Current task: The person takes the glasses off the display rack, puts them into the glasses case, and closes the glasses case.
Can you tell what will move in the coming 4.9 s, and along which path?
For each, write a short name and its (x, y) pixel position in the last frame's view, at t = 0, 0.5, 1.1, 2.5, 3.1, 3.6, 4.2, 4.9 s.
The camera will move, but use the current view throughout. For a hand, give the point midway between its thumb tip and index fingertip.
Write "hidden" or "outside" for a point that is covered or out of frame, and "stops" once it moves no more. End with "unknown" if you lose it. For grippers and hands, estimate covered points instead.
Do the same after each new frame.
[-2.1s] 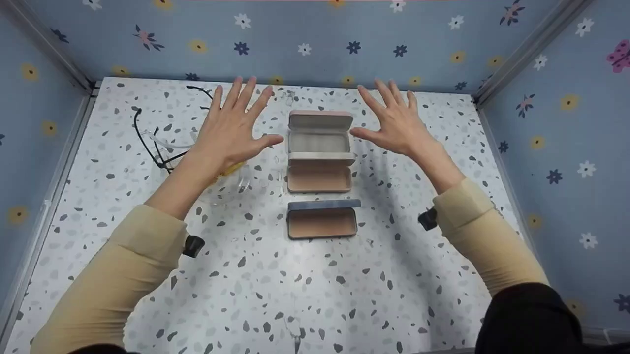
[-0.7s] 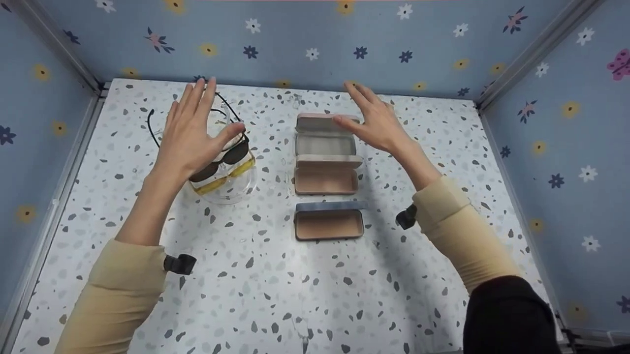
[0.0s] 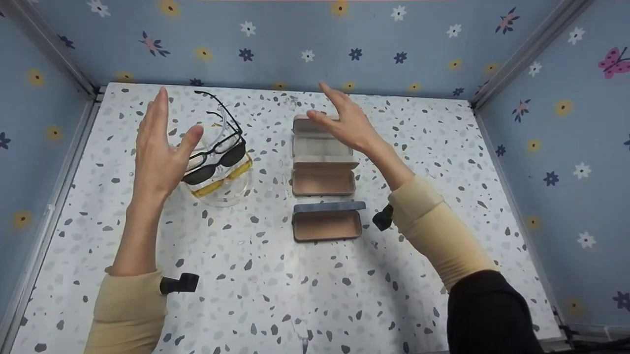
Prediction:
black-framed clear-lens glasses: (210, 151) (210, 151) (210, 151) (208, 148) (209, 148) (214, 146) (235, 141) (277, 142)
left hand: (175, 103) (141, 113) (122, 130) (156, 147) (158, 150) (157, 145) (172, 134) (216, 129)
right hand: (308, 93) (289, 91) (265, 93) (232, 114) (227, 117) (231, 113) (253, 107) (297, 115)

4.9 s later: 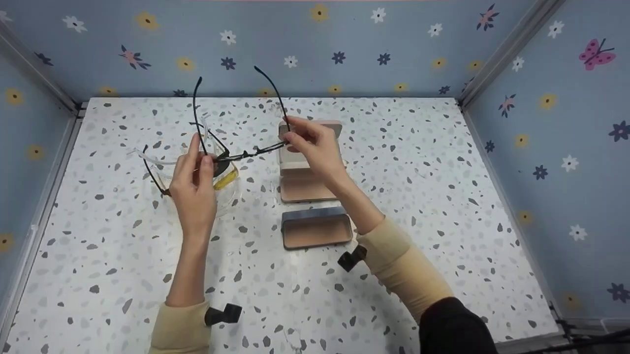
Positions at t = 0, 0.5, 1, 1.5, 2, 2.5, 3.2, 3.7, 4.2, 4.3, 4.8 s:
black-framed clear-lens glasses: (250, 153) (276, 164) (298, 174) (309, 180) (313, 187) stops
left hand: (195, 141) (233, 150) (258, 160) (271, 165) (275, 171) (276, 173) (277, 175) (278, 176) (281, 177) stops
right hand: (278, 123) (305, 136) (326, 149) (335, 160) (338, 171) stops

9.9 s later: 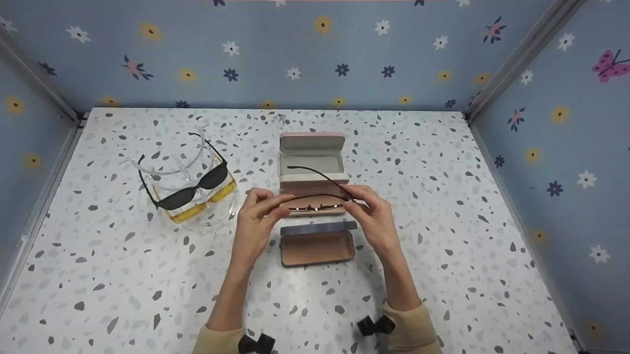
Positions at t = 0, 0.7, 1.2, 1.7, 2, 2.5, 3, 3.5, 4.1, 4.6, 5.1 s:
black-framed clear-lens glasses: (315, 206) (315, 207) (315, 207) (315, 208) (316, 208) (317, 211) (317, 215) (320, 224) (322, 238) (322, 246) (322, 250)
left hand: (285, 198) (284, 198) (284, 198) (284, 199) (285, 198) (282, 200) (282, 206) (285, 217) (285, 231) (286, 238) (286, 243)
right hand: (335, 189) (334, 191) (333, 192) (333, 194) (334, 194) (334, 195) (333, 200) (336, 208) (337, 223) (339, 230) (338, 236)

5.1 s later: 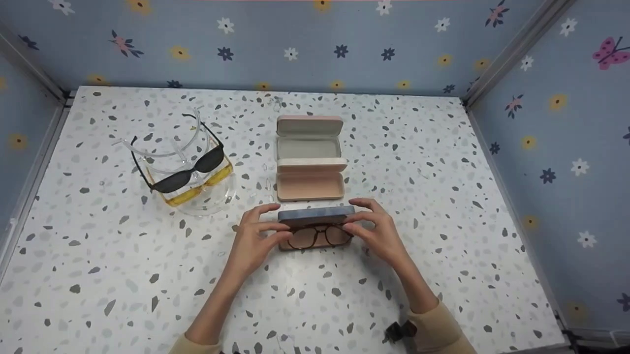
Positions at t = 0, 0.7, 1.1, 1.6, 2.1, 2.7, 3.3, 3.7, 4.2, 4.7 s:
left hand: (284, 227) (282, 224) (282, 224) (281, 224) (281, 224) (280, 224) (275, 223) (272, 213) (278, 210) (280, 206)
right hand: (336, 220) (335, 221) (336, 220) (335, 220) (335, 221) (337, 219) (341, 219) (346, 208) (342, 202) (336, 203)

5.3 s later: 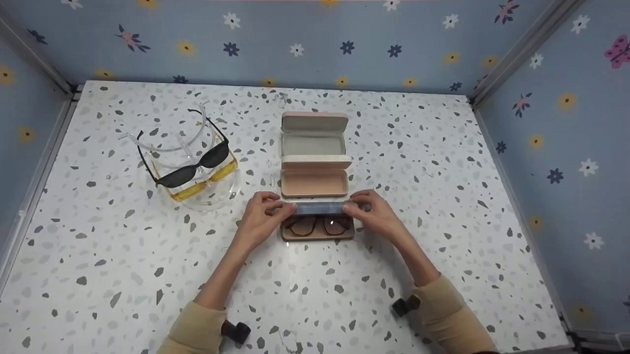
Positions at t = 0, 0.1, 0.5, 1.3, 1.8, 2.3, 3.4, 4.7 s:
left hand: (283, 200) (282, 201) (283, 205) (283, 211) (283, 217) (284, 220) (254, 203) (186, 183)
right hand: (339, 202) (339, 203) (338, 206) (338, 211) (337, 219) (337, 221) (323, 184) (258, 146)

